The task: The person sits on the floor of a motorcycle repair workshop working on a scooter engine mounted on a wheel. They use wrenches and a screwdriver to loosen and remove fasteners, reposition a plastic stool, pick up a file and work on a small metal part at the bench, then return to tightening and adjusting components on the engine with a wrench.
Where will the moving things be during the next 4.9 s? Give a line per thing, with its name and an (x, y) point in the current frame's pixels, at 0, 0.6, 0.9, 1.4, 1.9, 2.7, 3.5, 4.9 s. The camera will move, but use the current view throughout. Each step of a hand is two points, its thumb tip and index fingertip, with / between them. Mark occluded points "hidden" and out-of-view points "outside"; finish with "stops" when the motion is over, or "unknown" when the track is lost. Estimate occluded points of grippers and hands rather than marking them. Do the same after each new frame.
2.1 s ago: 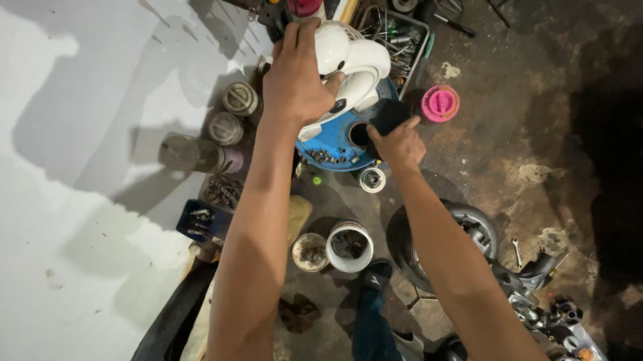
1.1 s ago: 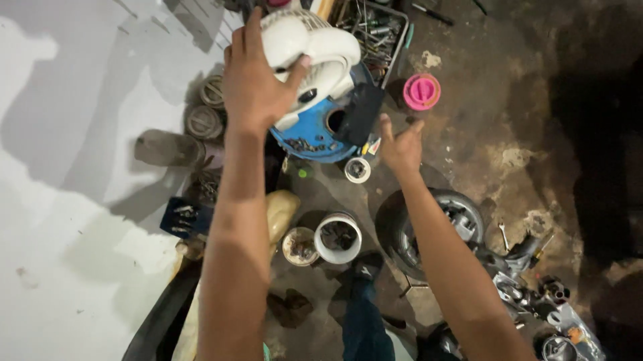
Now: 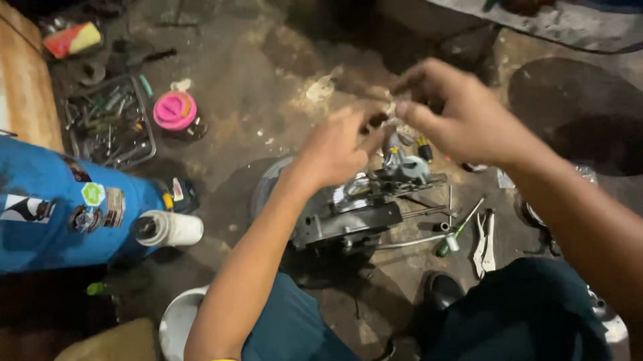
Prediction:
scooter engine: (357, 209) (357, 209) (357, 209) (369, 125) (366, 125) (358, 135) (384, 131) (371, 137)
left hand: (388, 131)/(377, 121) (394, 168)/(372, 99) (272, 116)/(292, 113) (301, 135)/(319, 137) (303, 133)/(320, 137) (286, 135)/(300, 140) (424, 82)/(414, 42) (445, 74)/(432, 85)
right hand: (405, 111)/(402, 96) (454, 132)/(461, 106) (445, 110)/(449, 97) (437, 69)/(428, 89) (434, 72)/(424, 86) (430, 87)/(423, 106) (425, 76)/(427, 92) (431, 122)/(427, 138)

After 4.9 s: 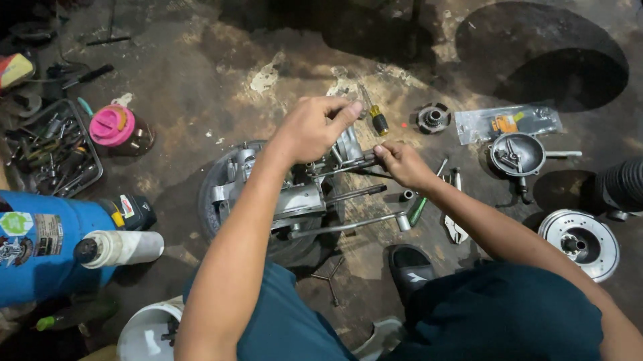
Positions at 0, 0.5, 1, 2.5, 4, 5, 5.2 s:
left hand: (356, 108)/(353, 119) (358, 111)/(349, 129) (354, 109)/(349, 125) (349, 111)/(336, 129) (348, 108)/(335, 132) (350, 112)/(343, 128) (348, 109)/(342, 127)
right hand: (376, 151)/(377, 166) (379, 153)/(380, 165) (374, 155)/(374, 152) (376, 154)/(373, 153) (375, 145)/(375, 159) (373, 159)/(370, 143) (375, 142)/(376, 161)

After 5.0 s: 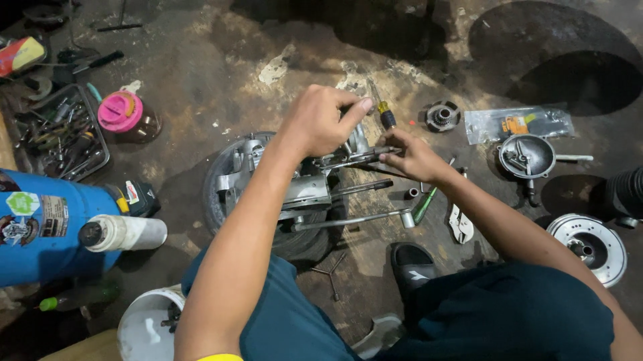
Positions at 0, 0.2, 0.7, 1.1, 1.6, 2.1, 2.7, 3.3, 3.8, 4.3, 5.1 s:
small dark metal part: (380, 152) (378, 154) (380, 151) (380, 151) (379, 152) (379, 154) (379, 156) (378, 158) (376, 161) stops
right hand: (381, 160)/(379, 143) (384, 142)/(384, 162) (384, 140)/(383, 158) (385, 144)/(384, 153) (384, 144)/(388, 159) (383, 145)/(386, 168) (386, 156)/(382, 154) (381, 156)/(379, 151) (378, 159)/(377, 165) (379, 154)/(378, 163) (378, 160)/(375, 161)

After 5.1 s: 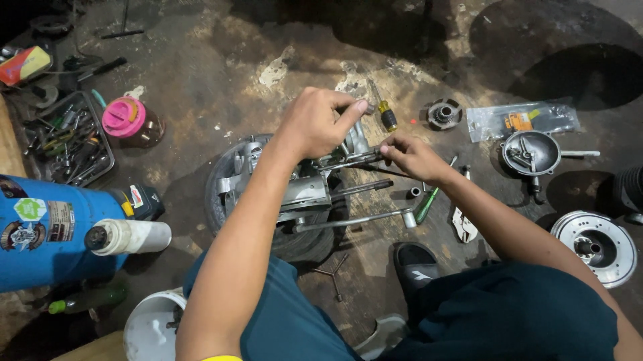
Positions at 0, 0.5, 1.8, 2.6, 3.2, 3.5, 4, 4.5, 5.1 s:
scooter engine: (301, 180) (302, 182) (302, 181) (278, 180) stops
small dark metal part: (377, 154) (377, 155) (383, 154) (396, 143) (395, 144) (397, 142) (400, 138) (405, 135) (406, 138)
left hand: (362, 106)/(357, 120) (361, 109)/(357, 121) (363, 109)/(357, 123) (382, 151)/(388, 133) (381, 155)/(398, 125) (384, 152)/(399, 121) (383, 146)/(394, 127) (392, 147)/(394, 131) (397, 149)/(399, 140)
right hand: (382, 150)/(380, 152) (382, 154)/(379, 149) (383, 161)/(381, 147) (393, 157)/(392, 139) (393, 154)/(393, 138) (404, 160)/(401, 130) (411, 161)/(423, 135) (400, 166)/(402, 154) (399, 164)/(410, 146)

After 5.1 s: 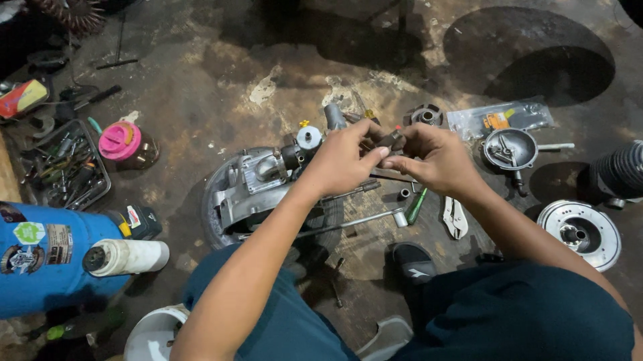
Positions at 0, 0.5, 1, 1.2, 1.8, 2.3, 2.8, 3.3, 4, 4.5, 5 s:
small dark metal part: (390, 141) (389, 141) (378, 144) (380, 145) (380, 137) (350, 130) (246, 132) (129, 146) hidden hidden hidden
left hand: (381, 153)/(383, 143) (379, 153)/(381, 137) (374, 145)/(379, 130) (377, 143)/(380, 134) (371, 129)/(383, 124) (340, 125)/(358, 121) (239, 132)/(252, 114) (155, 165)/(170, 157) unknown
right hand: (385, 166)/(394, 148) (388, 166)/(392, 146) (390, 170)/(392, 154) (391, 167)/(391, 150) (389, 154)/(390, 137) (366, 152)/(361, 130) (263, 154)/(251, 132) (83, 151)/(79, 129) unknown

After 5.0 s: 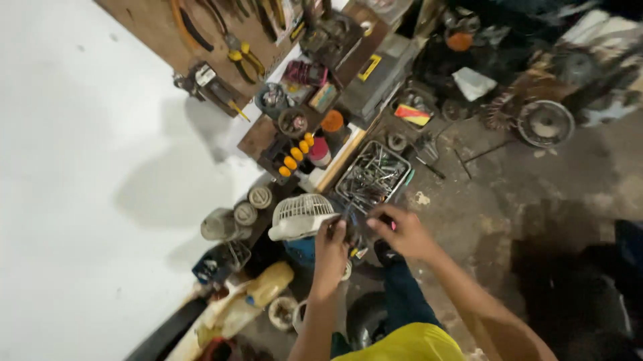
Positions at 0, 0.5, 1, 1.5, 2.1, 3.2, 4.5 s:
small dark metal part: (340, 221) (367, 214) (368, 219) (365, 220) (362, 219) (352, 220) (275, 202)
left hand: (343, 222)/(344, 219) (360, 209)/(361, 210) (362, 219)/(360, 215) (358, 220)/(357, 217) (354, 219)/(356, 218) (342, 212)/(344, 211) (277, 200)/(280, 197)
right hand: (374, 227)/(373, 220) (372, 218)/(374, 211) (373, 220)/(374, 212) (371, 221)/(372, 214) (368, 221)/(369, 216) (360, 223)/(363, 214) (301, 164)/(300, 159)

